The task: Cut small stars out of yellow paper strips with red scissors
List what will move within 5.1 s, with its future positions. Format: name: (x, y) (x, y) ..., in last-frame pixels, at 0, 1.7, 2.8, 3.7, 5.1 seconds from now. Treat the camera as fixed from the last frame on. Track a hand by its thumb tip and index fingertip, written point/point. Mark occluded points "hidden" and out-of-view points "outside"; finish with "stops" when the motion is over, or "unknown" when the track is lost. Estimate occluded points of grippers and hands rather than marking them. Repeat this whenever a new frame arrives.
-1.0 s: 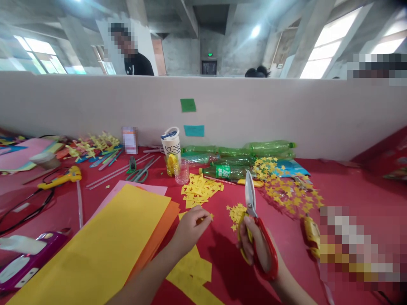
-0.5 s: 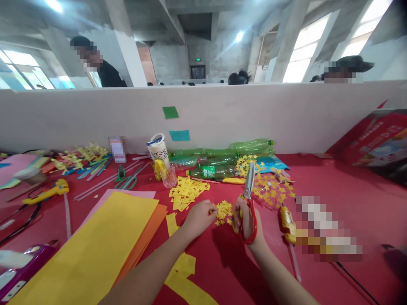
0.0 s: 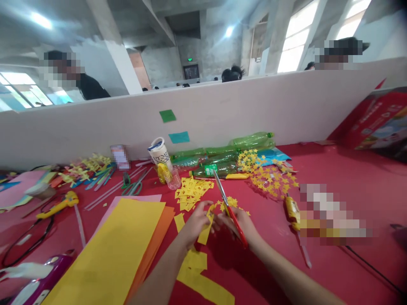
red scissors: (230, 210) (231, 210) (222, 226) (221, 228) (221, 230)
yellow paper strip: (205, 230) (218, 217) (190, 199) stops
left hand: (212, 222)/(214, 203) (219, 219)/(215, 205) (191, 200)/(190, 202) (192, 200)/(192, 206) (192, 201)/(192, 206)
right hand: (216, 217)/(226, 223) (219, 216)/(228, 222) (212, 230)/(225, 243) (213, 230)/(225, 245) (211, 229)/(223, 247)

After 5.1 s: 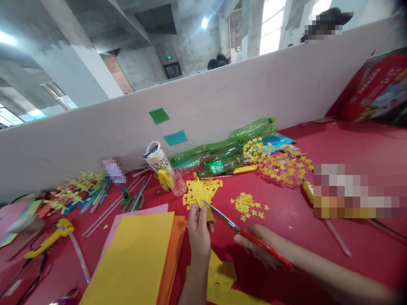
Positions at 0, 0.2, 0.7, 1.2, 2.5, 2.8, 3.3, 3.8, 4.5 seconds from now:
left hand: (205, 206)/(207, 213) (206, 207)/(207, 213) (207, 206)/(207, 213) (204, 207)/(205, 220) (205, 209)/(207, 223) (205, 209)/(208, 224) (205, 209)/(209, 223) (201, 209)/(204, 223) unknown
right hand: (234, 234)/(251, 252) (233, 235)/(252, 252) (234, 234)/(255, 250) (236, 234)/(254, 245) (237, 236)/(251, 257) (235, 238)/(251, 260) (233, 236)/(253, 259) stops

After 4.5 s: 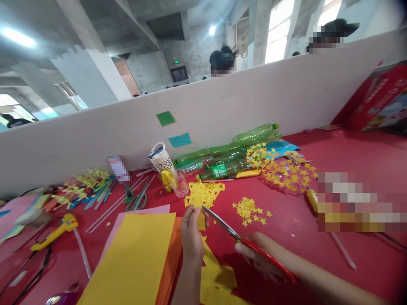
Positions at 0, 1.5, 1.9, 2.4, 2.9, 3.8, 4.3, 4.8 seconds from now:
red scissors: (244, 241) (246, 238) (245, 238) (245, 239) (251, 238) (265, 231) (264, 230) (262, 234)
yellow paper strip: hidden (200, 209) (200, 209) (199, 209) (201, 207) (224, 194) (222, 198) (222, 214)
right hand: (233, 243)/(252, 262) (237, 242)/(255, 258) (237, 243)/(254, 258) (236, 240)/(254, 261) (240, 241)/(261, 260) (259, 234)/(272, 251) (257, 232)/(271, 248) (259, 243)/(252, 238)

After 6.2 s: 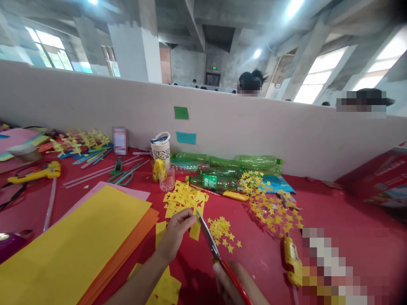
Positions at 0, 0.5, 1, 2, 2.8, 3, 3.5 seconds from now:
red scissors: (221, 262) (222, 261) (226, 253) (220, 264) (221, 261) stops
yellow paper strip: (196, 226) (191, 223) (203, 208) (187, 209) stops
left hand: (197, 216)/(192, 226) (194, 214)/(191, 221) (207, 224)/(207, 245) (192, 212)/(191, 223) stops
right hand: (216, 265)/(217, 283) (216, 261)/(223, 289) (221, 254)/(222, 279) (215, 269)/(216, 287) (214, 267)/(213, 282) (215, 271)/(212, 262) (215, 277)/(212, 274)

